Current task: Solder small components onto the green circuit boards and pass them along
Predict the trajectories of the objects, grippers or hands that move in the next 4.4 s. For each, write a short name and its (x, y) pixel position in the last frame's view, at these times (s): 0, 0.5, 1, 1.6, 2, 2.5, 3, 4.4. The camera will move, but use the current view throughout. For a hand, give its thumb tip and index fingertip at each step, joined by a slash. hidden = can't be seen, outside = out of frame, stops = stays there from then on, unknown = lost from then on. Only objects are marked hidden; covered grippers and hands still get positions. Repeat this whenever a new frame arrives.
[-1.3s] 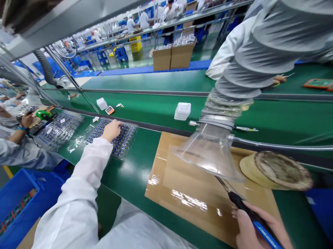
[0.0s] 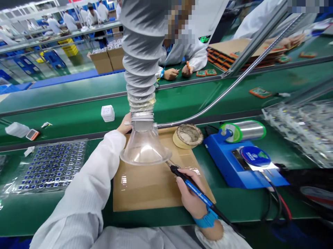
blue and black soldering iron: (191, 186) (191, 185) (174, 188) (160, 192) (166, 190) (167, 184) (166, 185) (179, 201)
green circuit board in orange case: hidden (126, 126) (144, 177) (146, 179) (147, 177) (146, 175) (146, 175) (150, 175)
right hand: (178, 176)/(178, 173) (179, 176)/(178, 173) (160, 180)/(161, 171) (154, 185)/(146, 176) (150, 184)/(153, 173) (149, 179)/(153, 171) (149, 179)/(153, 171) (163, 190)/(164, 189)

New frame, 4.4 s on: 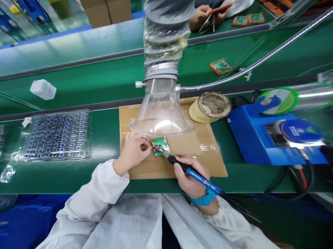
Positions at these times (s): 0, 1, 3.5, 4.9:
blue and black soldering iron: (193, 174) (191, 175) (217, 165) (173, 168)
green circuit board in orange case: (161, 147) (160, 147) (41, 84) (41, 84)
green circuit board in orange case: (221, 66) (221, 66) (134, 98) (156, 144)
left hand: (149, 147)/(149, 152) (150, 147)/(149, 152) (128, 105)/(126, 109) (64, 124)/(68, 121)
right hand: (175, 163)/(176, 162) (174, 164)/(175, 163) (199, 156)/(199, 154) (162, 161)/(161, 149)

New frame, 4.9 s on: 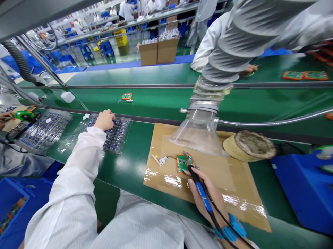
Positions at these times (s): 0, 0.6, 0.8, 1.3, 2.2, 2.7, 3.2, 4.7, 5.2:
blue and black soldering iron: (200, 190) (202, 190) (209, 192) (211, 185) (221, 194) (220, 195) (221, 195) (278, 209) (267, 205)
green circuit board in orange case: (184, 163) (182, 164) (183, 165) (180, 162) (181, 166) (181, 170) (181, 172) (179, 172) (149, 148)
small blue component: hidden (137, 126) (170, 149) hidden hidden hidden hidden hidden hidden
left hand: (111, 123)/(113, 121) (133, 127)/(131, 129) (166, 148)/(160, 150) (188, 176)/(186, 177) (175, 159)/(175, 163) (174, 160)/(174, 164) (173, 160)/(172, 164) (173, 159)/(171, 162) (162, 134)/(159, 135)
right hand: (189, 179)/(190, 168) (191, 179)/(192, 168) (194, 179)/(197, 169) (190, 173)/(197, 165) (201, 176)/(205, 171) (201, 180)/(201, 177) (202, 179)/(203, 177) (252, 186)/(255, 185) (245, 186)/(255, 183)

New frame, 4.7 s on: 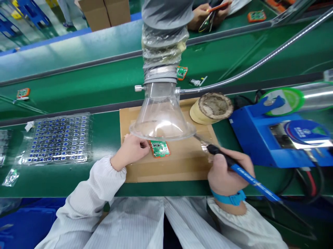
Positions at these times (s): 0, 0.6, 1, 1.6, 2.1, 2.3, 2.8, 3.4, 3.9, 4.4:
blue and black soldering iron: (237, 168) (228, 166) (224, 163) (220, 162) (185, 166) (173, 172) (165, 171) (179, 169) (182, 164) (182, 164)
green circuit board in orange case: (160, 148) (141, 134) (37, 91) stops
green circuit board in orange case: (181, 73) (181, 73) (181, 73) (135, 94) (159, 157) (157, 155) (151, 145) (159, 150) stops
left hand: (146, 147)/(145, 152) (127, 125)/(124, 127) unknown
right hand: (215, 153)/(218, 150) (210, 155)/(217, 148) (206, 153)/(209, 146) (204, 153)/(207, 146) (171, 159)/(172, 148) (160, 166)/(159, 152) (156, 163)/(154, 150) (167, 161)/(167, 149) (165, 160)/(169, 148) (163, 158)/(169, 149)

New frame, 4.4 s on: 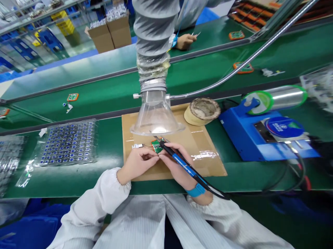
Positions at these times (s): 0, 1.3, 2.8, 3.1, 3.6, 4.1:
blue and black soldering iron: (177, 158) (189, 156) (188, 168) (188, 168) (190, 170) (205, 167)
left hand: (160, 158)/(160, 160) (154, 152)/(153, 156) (149, 149)/(149, 153) stops
right hand: (160, 154)/(165, 146) (170, 148)/(174, 142) (173, 160)/(173, 158) (174, 160)/(174, 159) (174, 161)/(174, 159) (187, 159)/(187, 156)

